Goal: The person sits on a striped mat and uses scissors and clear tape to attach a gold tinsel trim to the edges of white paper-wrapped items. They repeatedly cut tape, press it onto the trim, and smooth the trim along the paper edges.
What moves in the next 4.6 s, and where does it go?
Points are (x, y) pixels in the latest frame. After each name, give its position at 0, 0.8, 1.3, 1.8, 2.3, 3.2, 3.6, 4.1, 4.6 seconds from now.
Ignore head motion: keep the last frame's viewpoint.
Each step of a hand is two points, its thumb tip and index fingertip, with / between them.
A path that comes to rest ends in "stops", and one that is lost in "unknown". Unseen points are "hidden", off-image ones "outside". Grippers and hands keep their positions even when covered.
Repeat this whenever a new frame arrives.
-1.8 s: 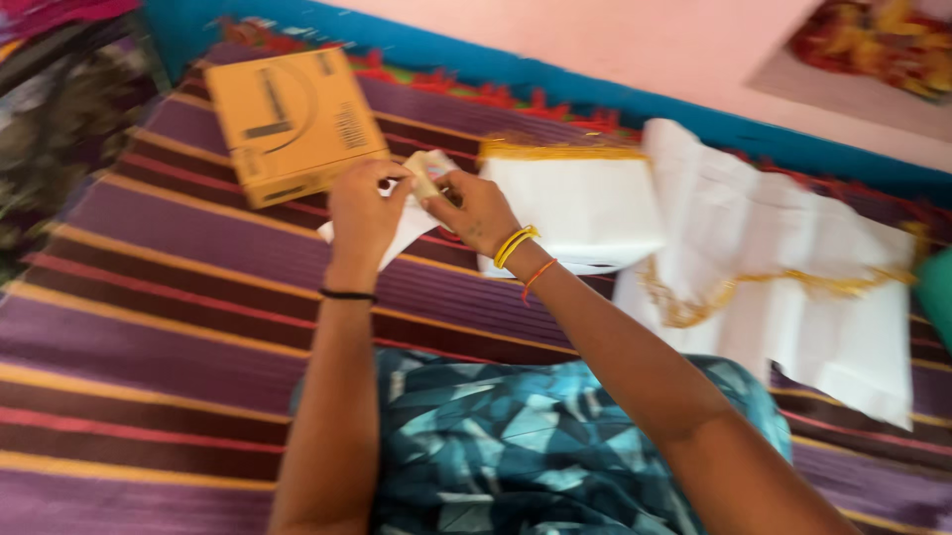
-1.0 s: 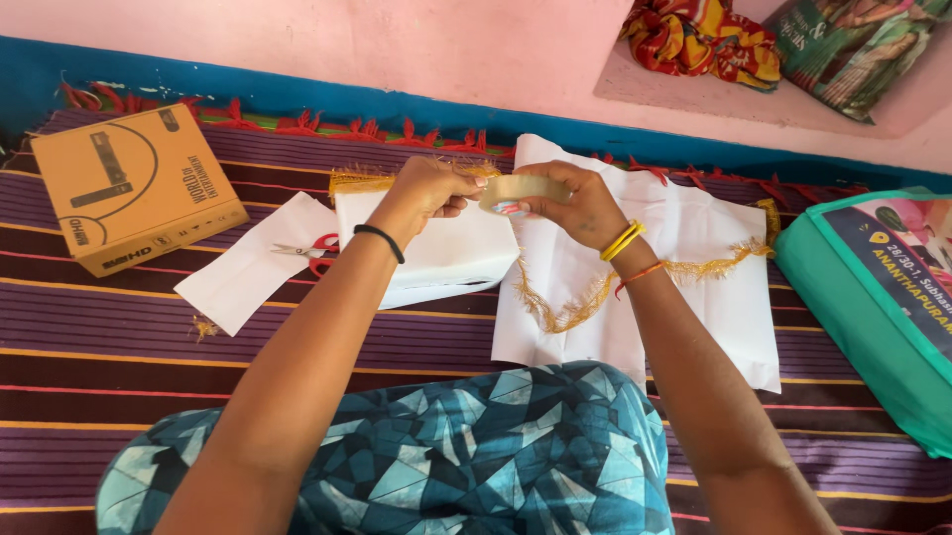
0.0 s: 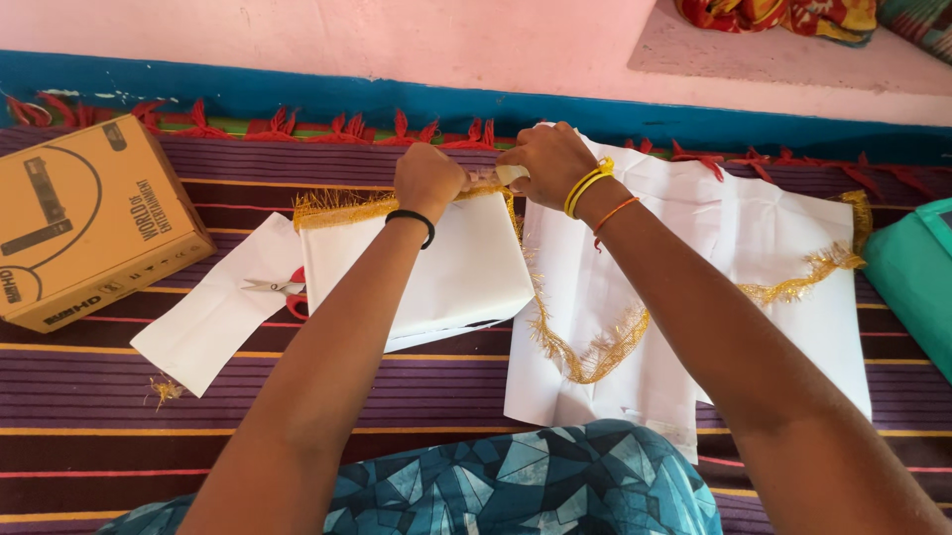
clear tape roll: (513, 175) (511, 178) (511, 180) (516, 180) (524, 189) (544, 203) (530, 214) (530, 227) (542, 240)
white paper-wrapped box: (416, 267) (416, 267) (416, 267) (416, 267) (416, 267) (412, 275) (403, 293) (407, 307) (406, 319)
left hand: (468, 176)/(457, 179) (466, 178)/(455, 181) (476, 179)/(484, 179) (468, 189)/(484, 184) (467, 198)/(483, 185) (493, 196)/(488, 192) (490, 220)/(485, 211) (495, 360)/(491, 263) (516, 375)/(495, 283)
right hand: (514, 193)/(506, 171) (518, 190)/(503, 178) (516, 192)/(506, 178) (519, 195)/(506, 177) (524, 193)/(510, 182) (530, 201)/(505, 190) (530, 220)/(521, 193) (530, 228)/(525, 203) (539, 241)/(542, 219)

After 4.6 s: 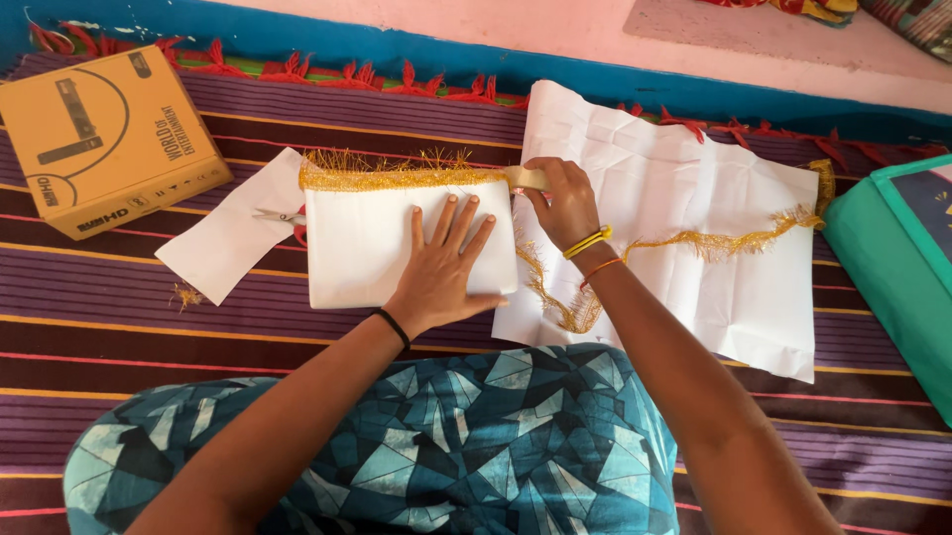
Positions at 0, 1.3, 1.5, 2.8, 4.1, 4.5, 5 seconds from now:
clear tape roll: (528, 180) (510, 203) (510, 203) (510, 203) (564, 167) stops
red-handled scissors: (290, 218) (290, 218) (294, 212) (322, 166) (551, 225) (557, 224) (551, 216)
left hand: (502, 302)/(487, 220) (289, 210)/(271, 178) (221, 224)/(198, 195) (296, 135)/(322, 131) (550, 153)/(547, 169) stops
right hand: (527, 188)/(530, 167) (344, 197)/(343, 190) (272, 218)/(275, 217) (337, 201)/(328, 168) (573, 214)/(539, 242) (569, 217)/(541, 239) (561, 207)/(535, 233)

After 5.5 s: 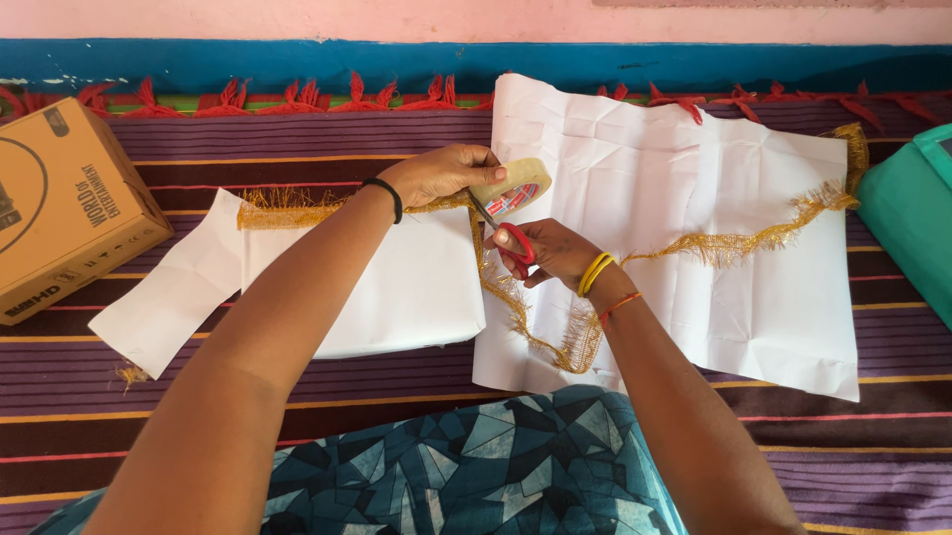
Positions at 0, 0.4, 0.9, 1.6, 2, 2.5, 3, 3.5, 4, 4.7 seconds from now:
clear tape roll: (513, 189) (516, 190) (511, 185) (493, 153) (481, 137) (374, 113) (366, 118) (362, 119) (362, 122) (315, 120)
red-handled scissors: (501, 235) (498, 235) (495, 236) (497, 240) (539, 223) (496, 204) (489, 169) (489, 162) (481, 165) (476, 200)
white paper-wrapped box: (366, 281) (366, 281) (366, 281) (366, 281) (366, 281) (366, 277) (368, 275) (367, 275) (370, 274) (339, 298)
left hand: (505, 173)/(511, 178) (507, 174)/(512, 181) (503, 168)/(501, 179) (478, 135)/(482, 149) (464, 120)/(473, 130) (385, 125)/(382, 128) (379, 133)/(382, 136) (378, 133)/(382, 137) (377, 133)/(384, 137) (306, 111)/(323, 119)
right hand: (496, 229)/(490, 254) (489, 230)/(504, 261) (483, 242)/(494, 265) (492, 255)/(490, 236) (517, 222)/(521, 193) (473, 215)/(484, 189) (466, 189)/(480, 169) (463, 184)/(481, 164) (460, 187)/(474, 166) (455, 213)/(483, 166)

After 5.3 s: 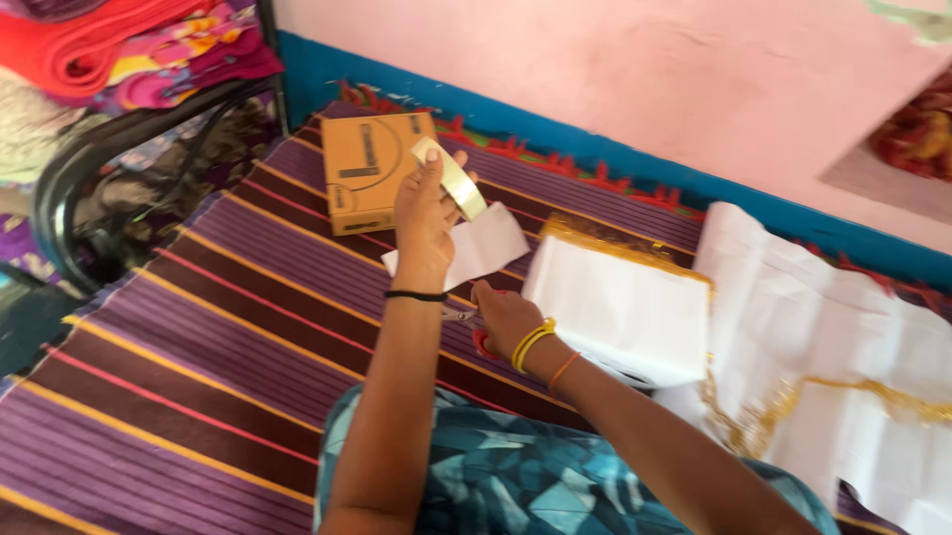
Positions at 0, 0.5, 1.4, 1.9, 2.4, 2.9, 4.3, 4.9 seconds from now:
clear tape roll: (449, 178) (451, 212) (480, 192) (476, 193) (477, 202) (481, 206) (566, 311) (606, 331)
left hand: (429, 155)/(447, 157) (435, 188)/(450, 192) (483, 210)/(461, 176) (463, 193)/(461, 191) (455, 192)/(450, 191) (461, 195)/(449, 170) (532, 252)/(541, 267) (592, 285)/(590, 283)
right hand: (479, 333)/(482, 302) (468, 298)/(468, 293) (481, 224)/(497, 194) (479, 225)/(495, 197) (479, 231)/(491, 199) (484, 231)/(495, 203) (599, 271)/(586, 273) (645, 292)/(621, 296)

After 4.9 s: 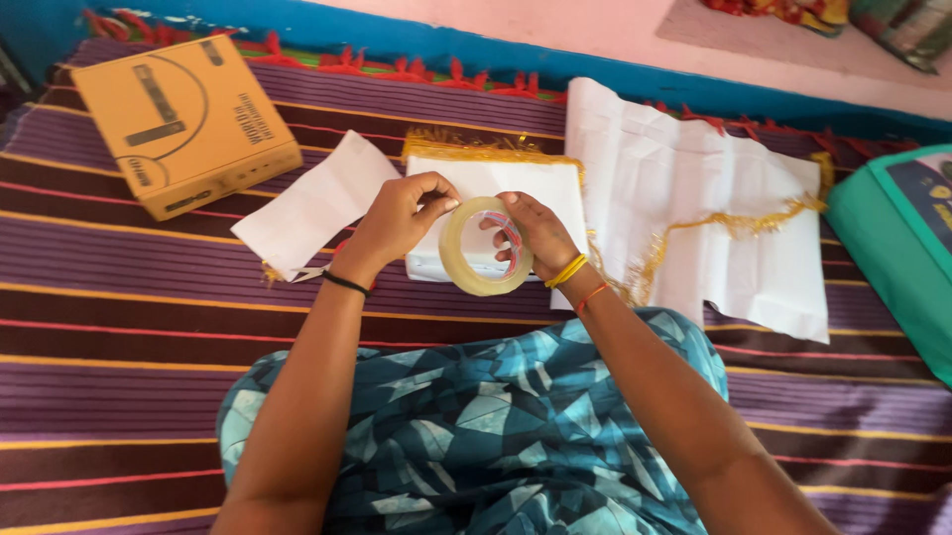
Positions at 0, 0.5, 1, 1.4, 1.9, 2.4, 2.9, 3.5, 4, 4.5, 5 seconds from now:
clear tape roll: (485, 245) (479, 274) (510, 254) (504, 270) (512, 266) (508, 261) (513, 253) (517, 263) (516, 249) stops
white paper-wrapped box: (495, 215) (495, 213) (476, 176) (477, 156) (473, 149) stops
gold tinsel trim: (632, 294) (632, 294) (632, 294) (632, 294) (640, 256) (641, 257) (633, 227) (624, 235) (625, 238) (621, 236) (604, 230)
left hand: (457, 203)/(455, 201) (496, 229)/(496, 231) (501, 227)/(499, 226) (497, 240)/(498, 243) (503, 237)/(503, 239) (500, 236)/(499, 238) (513, 225)/(513, 227) (527, 232)/(521, 230) (511, 225)/(518, 228) (514, 226)/(515, 229) (523, 223)/(522, 225)
right hand: (513, 194)/(493, 204) (536, 282)/(533, 227) (531, 220)/(507, 183) (515, 215)/(507, 161) (569, 205)/(579, 189) (582, 203)/(583, 199) (560, 202)/(561, 190) (546, 216)/(545, 201) (549, 223)/(544, 202) (549, 148)/(552, 125) (558, 124)/(553, 113)

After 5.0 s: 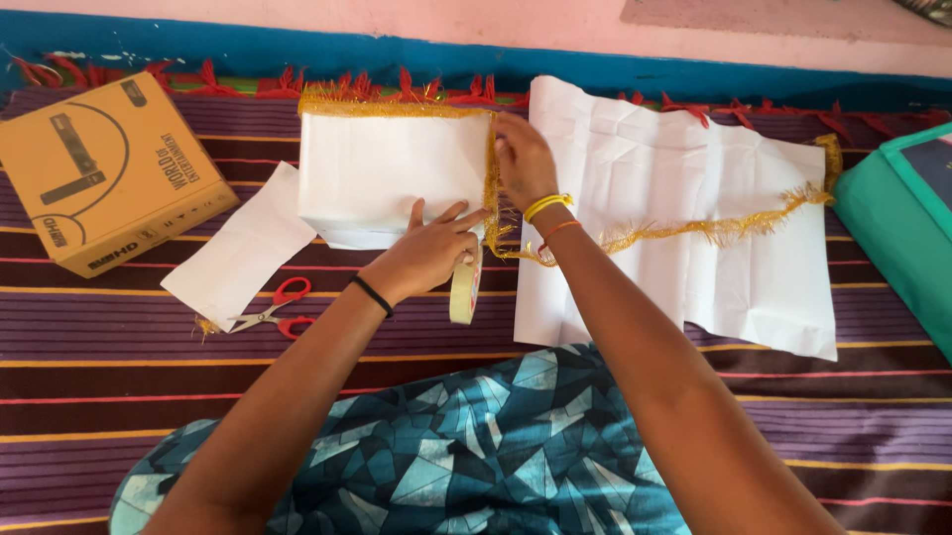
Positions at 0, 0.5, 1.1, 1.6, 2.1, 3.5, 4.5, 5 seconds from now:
clear tape roll: (466, 282) (462, 283) (482, 266) (476, 255) (479, 250) (476, 241) (471, 256) (469, 261)
left hand: (466, 256)/(469, 256) (470, 241)/(471, 239) (479, 219)/(481, 218) (478, 205)/(476, 207) (478, 205)/(478, 204) (475, 203)/(483, 197) (473, 219)/(471, 183) (472, 217)/(465, 211)
right hand: (499, 138)/(493, 125) (461, 292)/(484, 269) (483, 270)/(493, 241) (477, 258)/(481, 224) (473, 251)/(476, 217) (465, 251)/(475, 219) (464, 252)/(476, 219) (452, 277)/(487, 237)

